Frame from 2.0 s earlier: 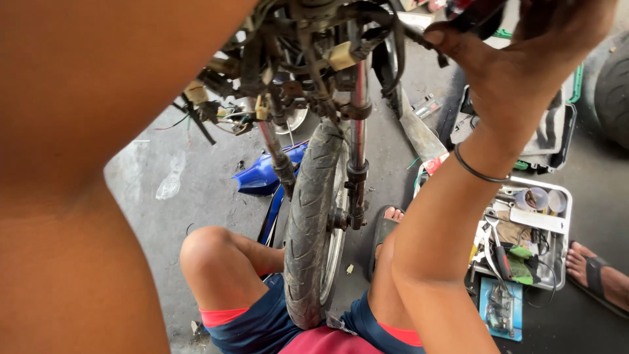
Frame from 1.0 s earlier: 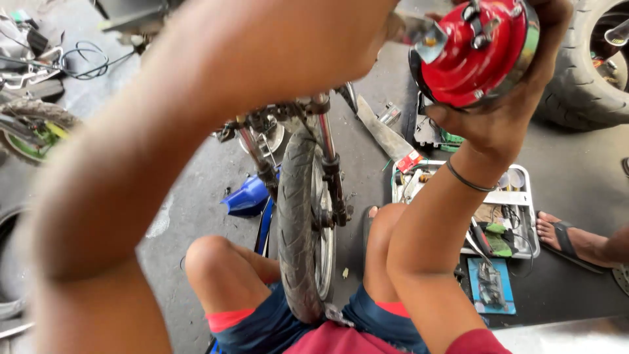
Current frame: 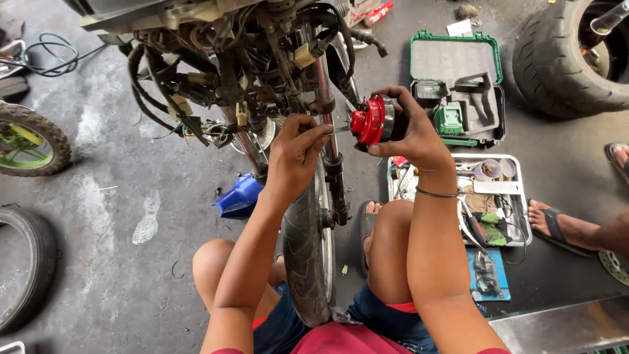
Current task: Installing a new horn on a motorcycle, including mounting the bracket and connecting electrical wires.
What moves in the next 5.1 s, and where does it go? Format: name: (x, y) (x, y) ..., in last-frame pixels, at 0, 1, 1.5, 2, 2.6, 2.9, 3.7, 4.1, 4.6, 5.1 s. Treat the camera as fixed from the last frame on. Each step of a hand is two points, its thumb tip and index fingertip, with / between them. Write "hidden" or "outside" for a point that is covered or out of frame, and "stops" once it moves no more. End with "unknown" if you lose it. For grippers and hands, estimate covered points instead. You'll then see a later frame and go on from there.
red and black horn: (374, 120) (374, 116) (381, 114) (387, 118) (391, 114) (395, 109) (483, 133) (537, 169) (546, 163) (568, 157)
metal mounting bracket: (338, 130) (326, 117) (322, 117) (320, 117) (336, 140) (306, 171) (340, 284) (385, 269) (413, 245) (413, 217)
left hand: (322, 133)/(330, 125) (314, 127)/(309, 115) (321, 120)/(322, 116) (323, 116)/(323, 115) (325, 139)/(325, 139) (307, 173)/(303, 171) (337, 287)/(337, 282) (389, 268)/(384, 263) (420, 243)/(419, 242) (408, 225)/(407, 219)
right hand: (369, 156)/(376, 95) (364, 153)/(381, 85) (367, 153)/(391, 85) (358, 146)/(406, 91) (365, 141)/(406, 87) (368, 134)/(413, 81) (458, 150)/(495, 122) (510, 182)/(556, 158) (515, 174)/(568, 145) (524, 171)/(599, 137)

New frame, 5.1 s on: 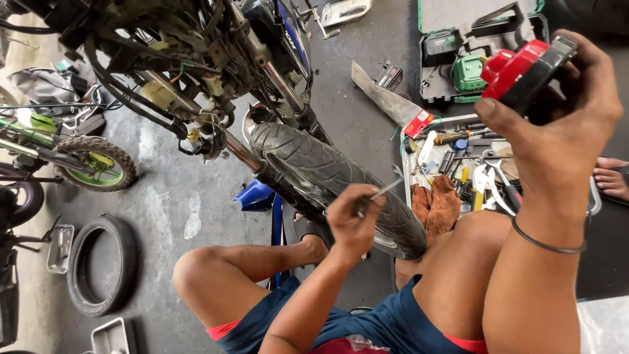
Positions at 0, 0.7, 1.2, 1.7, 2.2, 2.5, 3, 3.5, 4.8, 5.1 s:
red and black horn: (526, 76) (503, 83) (483, 91) (481, 92) (405, 86) (300, 46) (296, 23) (292, 16) (306, 20) (294, 23)
metal mounting bracket: (384, 190) (292, 77) (271, 52) (270, 50) (267, 46) (271, 65) (258, 49) (260, 41) (258, 41) (265, 45)
left hand: (382, 199)/(377, 193) (290, 95)/(279, 83) (276, 69)/(271, 69) (269, 68)/(266, 72) (270, 62)/(270, 82) (269, 69)/(270, 77) (264, 60)/(268, 76) (262, 62)/(262, 78) (260, 61)/(260, 80) (266, 68)/(264, 76)
right hand: (479, 108)/(557, 38) (461, 130)/(531, 39) (444, 133)/(511, 42) (442, 134)/(503, 47) (383, 136)/(419, 42) (303, 83)/(293, 10) (290, 51)/(291, 4) (288, 47)/outside (324, 60)/outside (311, 59)/(276, 1)

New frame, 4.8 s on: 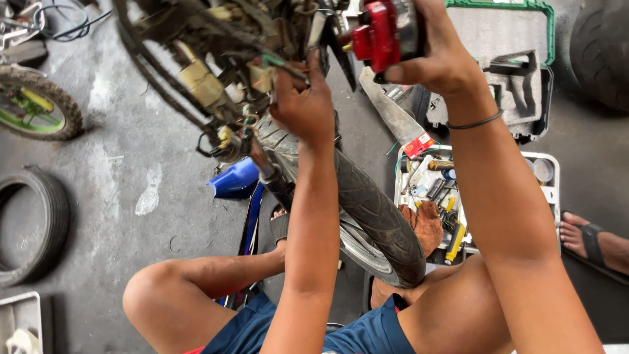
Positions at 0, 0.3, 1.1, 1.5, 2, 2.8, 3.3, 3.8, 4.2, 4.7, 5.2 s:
red and black horn: (386, 33) (373, 33) (432, 230) (471, 269) (462, 241) (463, 250) (494, 278) (365, 238) (160, 187) (106, 84) (127, 39)
metal mounting bracket: (316, 31) (320, 38) (357, 184) (354, 230) (371, 262) (360, 249) (350, 264) (309, 343) (169, 254) (88, 126) (95, 117)
left hand: (309, 54)/(304, 76) (313, 63)/(309, 72) (354, 196)/(354, 177) (347, 242)/(363, 223) (367, 266)/(375, 272) (355, 271)/(364, 251) (348, 276)/(356, 259) (344, 330)/(314, 325) (217, 229)/(180, 251) (154, 104)/(124, 112) (125, 70)/(140, 104)
right hand: (391, 83)/outside (377, 78)/outside (442, 288)/(410, 193) (473, 292)/(467, 224) (488, 244)/(455, 206) (486, 259)/(454, 213) (523, 297)/(490, 235) (334, 267)/(385, 210) (179, 214)/(177, 145) (127, 152)/(130, 100) (148, 65)/(167, 15)

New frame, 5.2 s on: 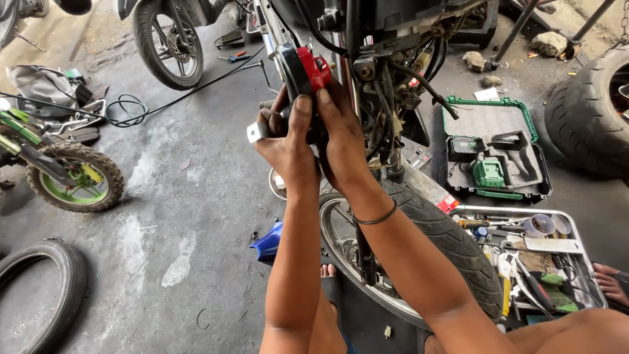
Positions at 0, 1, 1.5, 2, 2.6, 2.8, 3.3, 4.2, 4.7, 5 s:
red and black horn: (303, 81) (292, 95) (295, 100) (298, 105) (315, 101) (303, 102) (298, 99) (310, 79) (302, 82) (303, 81)
metal mounting bracket: (255, 133) (248, 138) (275, 130) (358, 54) (344, 48) (345, 52) (345, 46) (360, 72) stops
left hand: (300, 98)/(284, 128) (316, 118)/(268, 85) (316, 126)/(272, 105) (310, 132)/(277, 86) (332, 129)/(286, 76) (316, 128)/(273, 77) (310, 124)/(270, 79) (319, 110)/(284, 64) (311, 112)/(278, 67) (311, 113)/(277, 69)
right hand: (322, 95)/(322, 72) (279, 170)/(282, 151) (269, 141)/(272, 125) (374, 84)/(374, 72) (360, 93)/(352, 85) (360, 105)/(359, 95) (362, 96)/(360, 90) (373, 72)/(367, 70) stops

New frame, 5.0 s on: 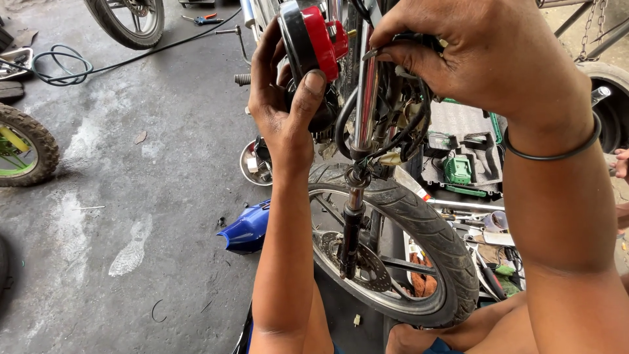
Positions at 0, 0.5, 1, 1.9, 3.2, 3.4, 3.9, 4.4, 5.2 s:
red and black horn: (311, 47) (309, 47) (316, 50) (322, 65) (315, 67) (313, 65) (307, 65) stops
metal mounting bracket: (374, 47) (378, 43) (378, 45) (370, 54) (368, 49) (359, 42) (348, 44) stops
left hand: (318, 87)/(279, 28) (317, 86)/(277, 27) (324, 94)/(283, 24) (336, 108)/(289, 30) (332, 98)/(292, 34) (328, 86)/(292, 40) (324, 79)/(286, 38) stops
right hand: (389, 51)/(386, 42) (392, 49)/(391, 44) (387, 50)/(382, 45) (389, 59)/(379, 51) (378, 69)/(372, 53) (364, 89)/(365, 83) (343, 65)/(347, 60) (342, 65)/(350, 54) (341, 57)/(365, 57)

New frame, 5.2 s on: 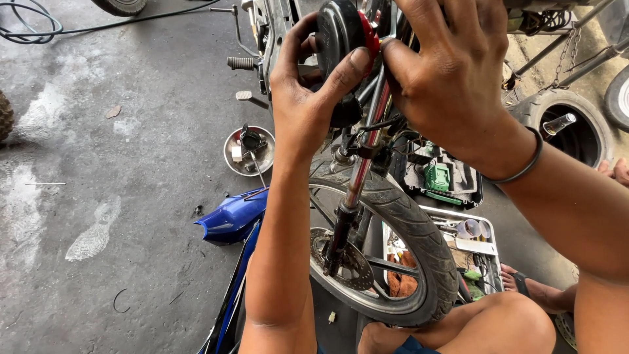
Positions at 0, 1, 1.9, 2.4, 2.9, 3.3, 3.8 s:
red and black horn: (345, 47) (348, 48) (349, 49) (348, 48) (351, 49) (354, 51) (333, 84)
left hand: (363, 67)/(322, 14) (363, 67)/(327, 17) (369, 73)/(328, 16) (367, 73)/(327, 14) (371, 73)/(331, 16) (371, 74)/(333, 18) (366, 68)/(340, 45)
right hand: (381, 45)/(406, 49) (389, 52)/(412, 58) (393, 54)/(416, 60) (389, 55)/(412, 58) (381, 55)/(413, 62) (402, 47)/(416, 57) unknown

